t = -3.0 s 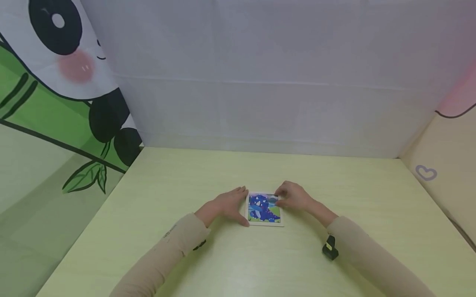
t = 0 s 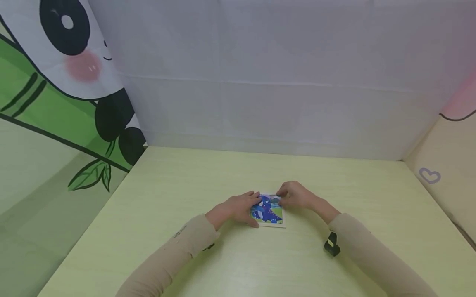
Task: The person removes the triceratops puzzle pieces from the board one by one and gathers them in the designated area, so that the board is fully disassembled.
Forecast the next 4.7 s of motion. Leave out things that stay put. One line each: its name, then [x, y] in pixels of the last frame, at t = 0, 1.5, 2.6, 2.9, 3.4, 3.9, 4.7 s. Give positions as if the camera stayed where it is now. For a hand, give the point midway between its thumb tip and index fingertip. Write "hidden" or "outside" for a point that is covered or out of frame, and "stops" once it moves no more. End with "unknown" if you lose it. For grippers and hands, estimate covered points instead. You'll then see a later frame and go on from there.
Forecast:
sky and mountain corner puzzle piece: [275, 200] [275, 198] [285, 196] [289, 195] [296, 195] [297, 197] [298, 199]
right hand: [270, 199] [270, 197] [280, 195] [284, 194] [291, 194] [293, 196] [293, 198]

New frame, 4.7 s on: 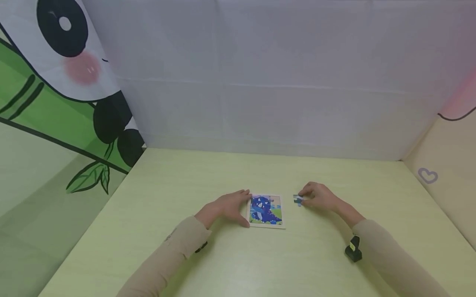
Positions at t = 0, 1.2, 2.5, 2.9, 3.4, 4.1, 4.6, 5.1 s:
right hand: [293, 199] [272, 199] [262, 200] stops

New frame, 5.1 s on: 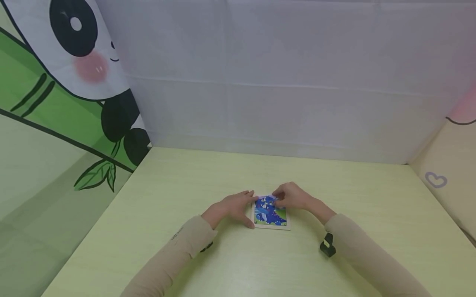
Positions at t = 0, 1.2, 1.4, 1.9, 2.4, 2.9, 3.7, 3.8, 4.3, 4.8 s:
blue dinosaur head puzzle piece: [271, 200] [313, 198] [316, 199] [318, 201] stops
right hand: [267, 200] [309, 197] [313, 199] [314, 201] [314, 201] [312, 197] [264, 196] [261, 197] [255, 200] [255, 200]

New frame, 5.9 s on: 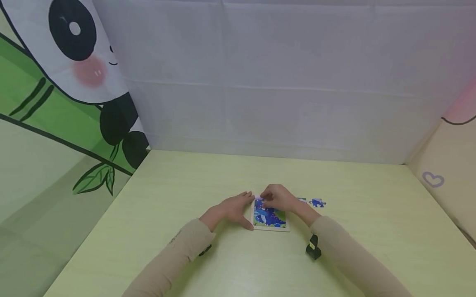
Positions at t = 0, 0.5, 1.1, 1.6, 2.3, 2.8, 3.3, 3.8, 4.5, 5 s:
blue and pink corner puzzle piece: [260, 202] [270, 200] [309, 198] [330, 202] [334, 204] stops
right hand: [254, 201] [265, 198] [304, 196] [325, 200] [328, 202] [329, 202] [328, 203] [322, 197] [280, 202] [269, 211]

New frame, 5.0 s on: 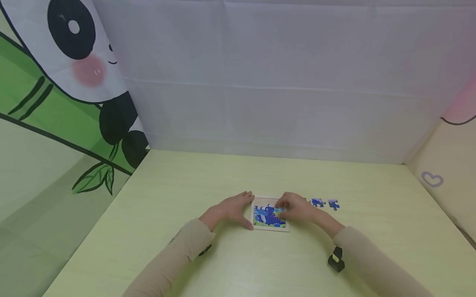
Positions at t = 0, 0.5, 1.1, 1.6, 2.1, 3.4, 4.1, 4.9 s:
green and blue edge puzzle piece: [280, 212] [280, 212] [280, 212] [280, 211] [281, 211] [302, 214] stops
right hand: [269, 211] [269, 211] [269, 212] [269, 212] [270, 212] [295, 214] [296, 216] [288, 210]

